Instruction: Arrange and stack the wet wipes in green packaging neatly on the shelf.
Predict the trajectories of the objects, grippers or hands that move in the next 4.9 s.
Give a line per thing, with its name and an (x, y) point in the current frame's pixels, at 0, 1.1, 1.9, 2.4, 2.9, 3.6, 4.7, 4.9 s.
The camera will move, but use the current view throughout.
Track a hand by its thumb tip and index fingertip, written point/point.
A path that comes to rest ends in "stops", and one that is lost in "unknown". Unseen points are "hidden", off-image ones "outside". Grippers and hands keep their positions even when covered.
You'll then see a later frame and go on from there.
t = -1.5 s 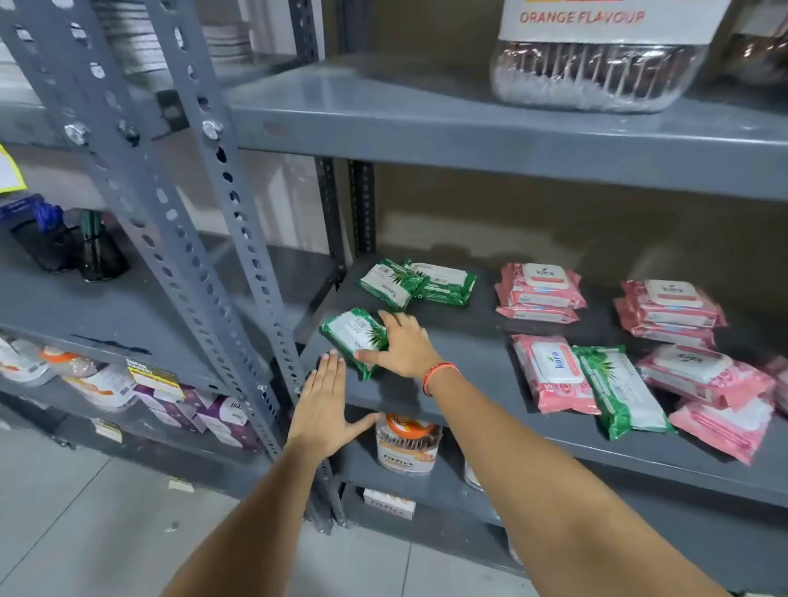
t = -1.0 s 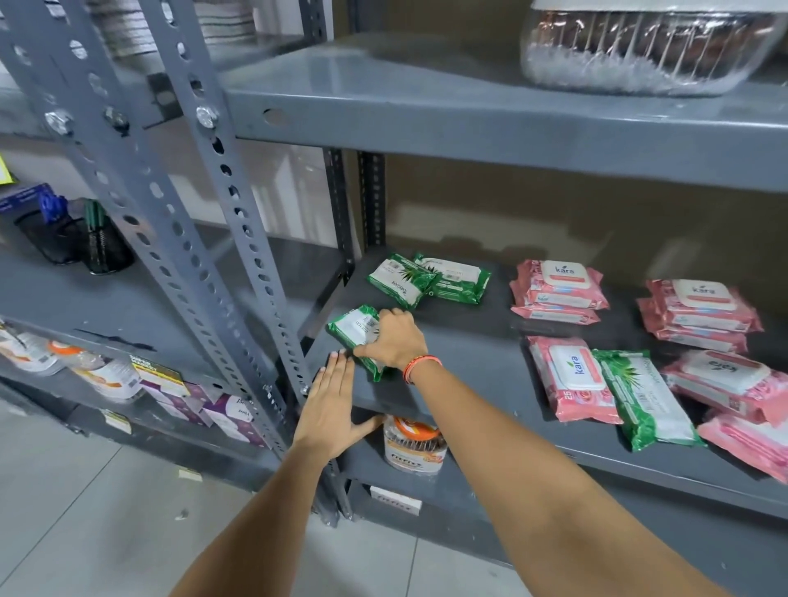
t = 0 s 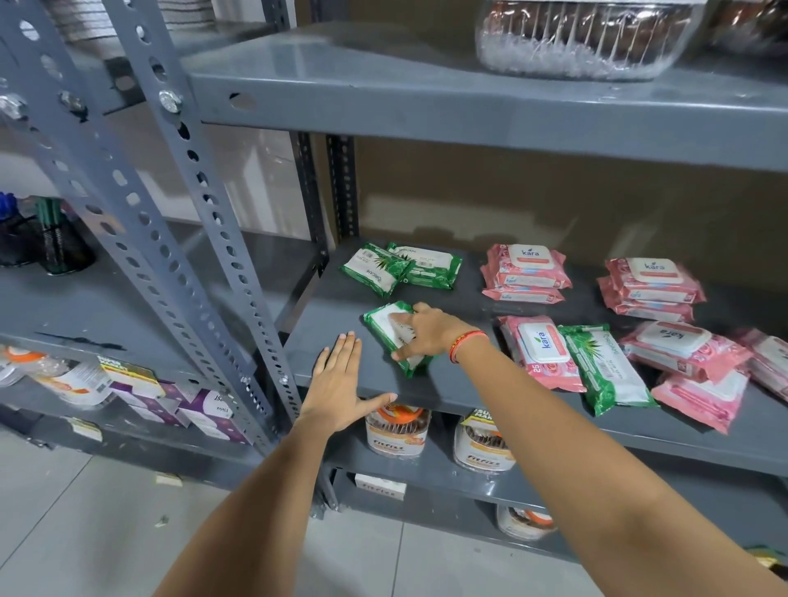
green wet wipes pack: (607, 367) (607, 367) (625, 376) (596, 362) (563, 325) (404, 322) stops
right hand: (392, 355)/(398, 316) (391, 351)/(406, 316) (552, 337)/(575, 331) (580, 376)/(605, 366) (543, 331)/(581, 334) (391, 341)/(428, 307) (412, 350)/(401, 296) (412, 369)/(419, 299)

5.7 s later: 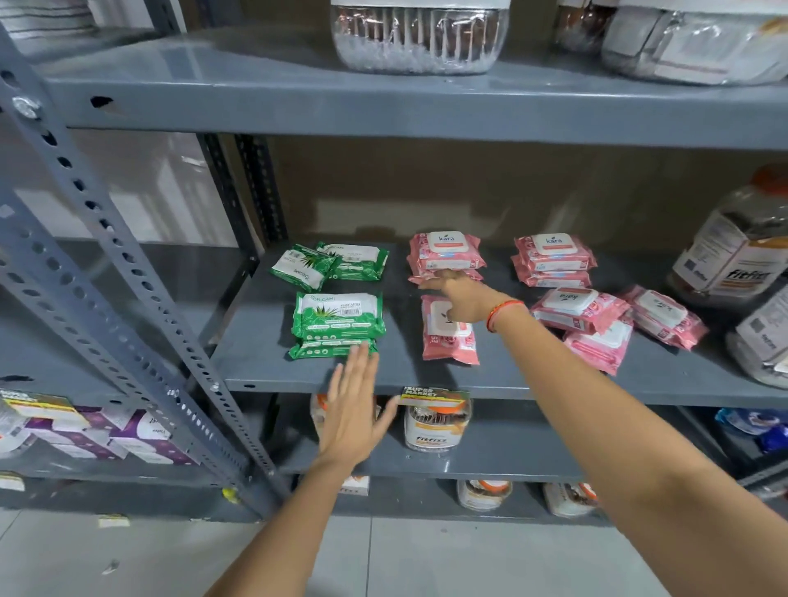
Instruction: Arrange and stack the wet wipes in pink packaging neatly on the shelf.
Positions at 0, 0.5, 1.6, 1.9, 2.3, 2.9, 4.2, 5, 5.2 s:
pink wet wipes pack: (448, 330) (447, 328) (464, 338) (464, 337) (466, 334) (462, 331) (468, 344) stops
pink wet wipes pack: (579, 308) (579, 308) (579, 308) (579, 308) (579, 308) (579, 308) (465, 307) (461, 320) (461, 320)
left hand: (397, 391)/(372, 350) (413, 374)/(405, 355) (417, 382)/(405, 352) (425, 387)/(406, 352) (419, 384)/(404, 354) (425, 387)/(405, 359) (427, 390)/(405, 357) stops
right hand: (451, 310)/(419, 285) (476, 335)/(429, 304) (483, 333)/(434, 320) (487, 346)/(440, 320) (456, 349)/(455, 305) (450, 344)/(459, 303) (459, 328)/(465, 282) (441, 303)/(465, 282) (487, 334)/(442, 292)

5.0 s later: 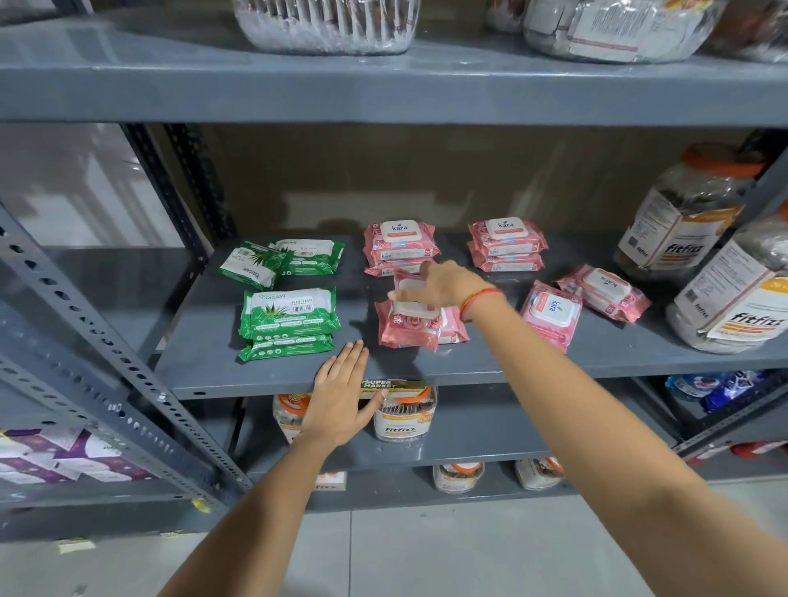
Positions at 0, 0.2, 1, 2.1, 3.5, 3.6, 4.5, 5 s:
pink wet wipes pack: (550, 315) (550, 315) (550, 315) (567, 313) (577, 312) (578, 312) (599, 318) (599, 318)
pink wet wipes pack: (606, 293) (606, 293) (606, 293) (606, 293) (606, 293) (606, 293) (597, 289) (565, 288)
left hand: (385, 386)/(363, 352) (384, 387)/(363, 350) (385, 387)/(362, 352) (494, 381)/(489, 346) (498, 398)/(483, 358) (499, 397)/(485, 357) (501, 409)/(485, 357) (504, 409)/(485, 357)
right hand: (393, 294)/(418, 271) (440, 323)/(395, 283) (395, 314)/(419, 281) (519, 308)/(575, 295) (546, 337)/(533, 297) (555, 336)/(526, 293) (585, 309)/(608, 275) (560, 302)/(575, 282)

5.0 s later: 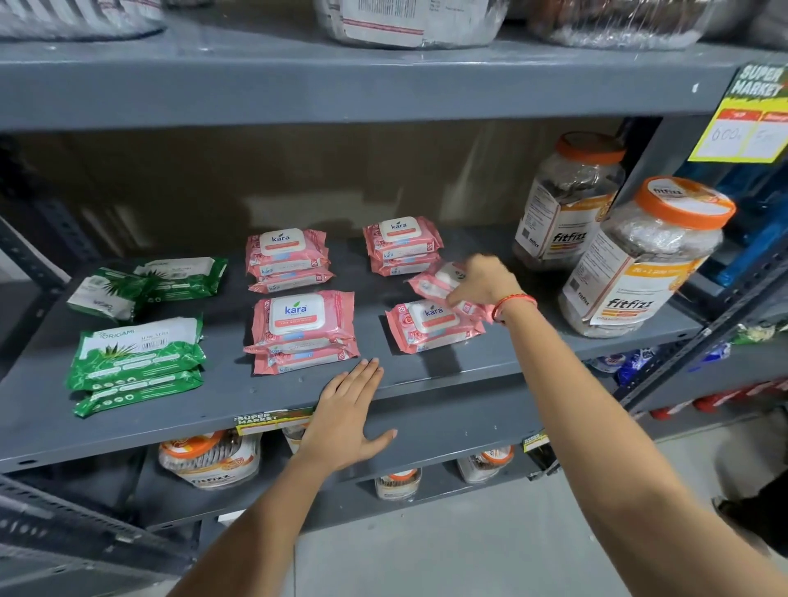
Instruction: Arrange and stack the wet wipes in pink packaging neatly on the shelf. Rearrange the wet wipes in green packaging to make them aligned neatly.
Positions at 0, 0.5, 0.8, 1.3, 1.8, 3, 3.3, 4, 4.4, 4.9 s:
pink wet wipes pack: (302, 321) (302, 321) (302, 321) (302, 321) (302, 321) (302, 321) (301, 320) (273, 320) stops
pink wet wipes pack: (435, 325) (435, 325) (435, 325) (435, 325) (435, 325) (431, 335) (449, 332) stops
pink wet wipes pack: (451, 289) (438, 306) (438, 313) (426, 314) (429, 307) (433, 306) (449, 304) stops
left hand: (396, 426)/(378, 371) (398, 426)/(378, 370) (396, 424)/(378, 371) (394, 427)/(376, 373) (397, 418)/(379, 363) (380, 328)/(371, 293) (258, 350)/(244, 314) (211, 375)/(194, 326) (141, 396)/(83, 357) (117, 401)/(72, 356)
right hand: (448, 304)/(463, 282) (448, 314)/(419, 290) (414, 301)/(436, 285) (440, 332)/(420, 289) (426, 315)/(427, 279) (413, 330)/(447, 279) (316, 362)/(343, 299) (309, 353)/(330, 285) (172, 390)/(177, 319) (170, 388)/(160, 336)

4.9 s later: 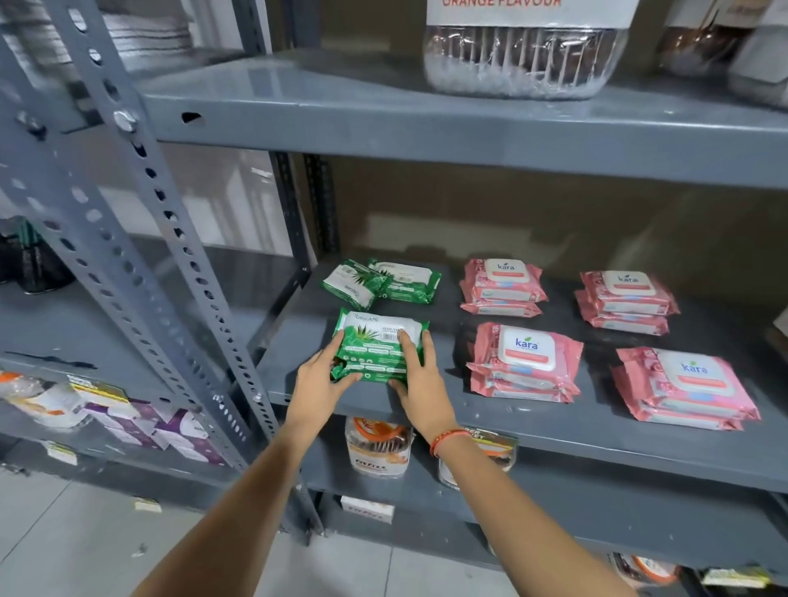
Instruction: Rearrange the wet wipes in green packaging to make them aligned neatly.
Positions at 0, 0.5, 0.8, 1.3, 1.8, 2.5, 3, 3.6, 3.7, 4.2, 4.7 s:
green wet wipes pack: (355, 283) (355, 283) (351, 282) (348, 283) (391, 271) (391, 272) (395, 275) (396, 273) (395, 273) (392, 279) (392, 282)
left hand: (359, 374)/(339, 327) (361, 387)/(311, 323) (358, 401)/(325, 348) (362, 402)/(324, 354) (362, 401)/(324, 365) stops
right hand: (398, 377)/(401, 330) (401, 351)/(401, 293) (348, 286)/(363, 264) (338, 297)/(357, 275) (364, 271)/(404, 271) (387, 292)/(379, 258) (426, 298)/(384, 260) (379, 282)/(411, 265) (377, 281)/(411, 266) (382, 304)/(378, 249) (376, 310)/(373, 256)

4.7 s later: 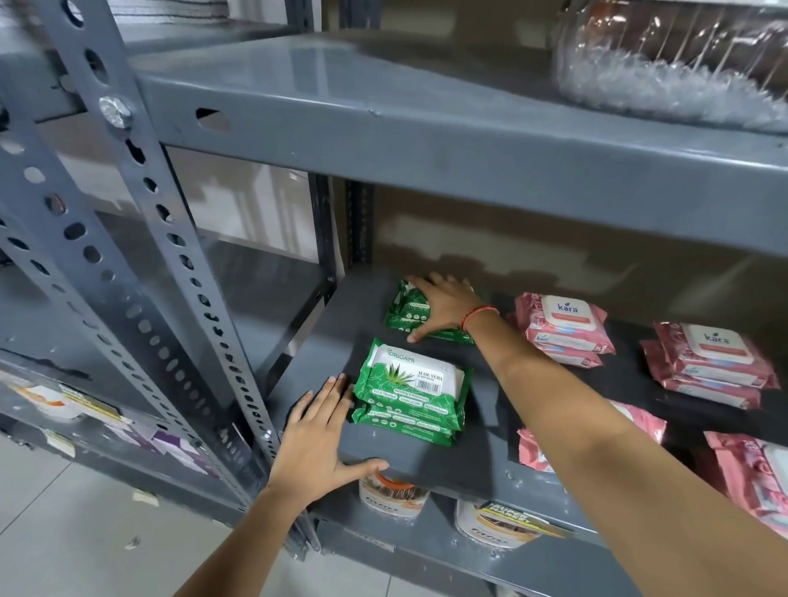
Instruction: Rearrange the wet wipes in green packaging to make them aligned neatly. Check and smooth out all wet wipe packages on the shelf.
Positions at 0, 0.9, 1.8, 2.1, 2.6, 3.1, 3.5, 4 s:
left hand: (387, 458)/(348, 405) (385, 458)/(342, 400) (398, 478)/(348, 406) (519, 554)/(488, 465) (522, 562)/(484, 477) outside/(563, 499) outside/(665, 534) outside/(654, 535)
right hand: (409, 342)/(410, 277) (363, 380)/(400, 332) (412, 422)/(451, 368) (519, 461)/(557, 406) (545, 473)/(569, 418) (614, 481)/(648, 422) (748, 519)/(775, 475) (748, 521)/(770, 472)

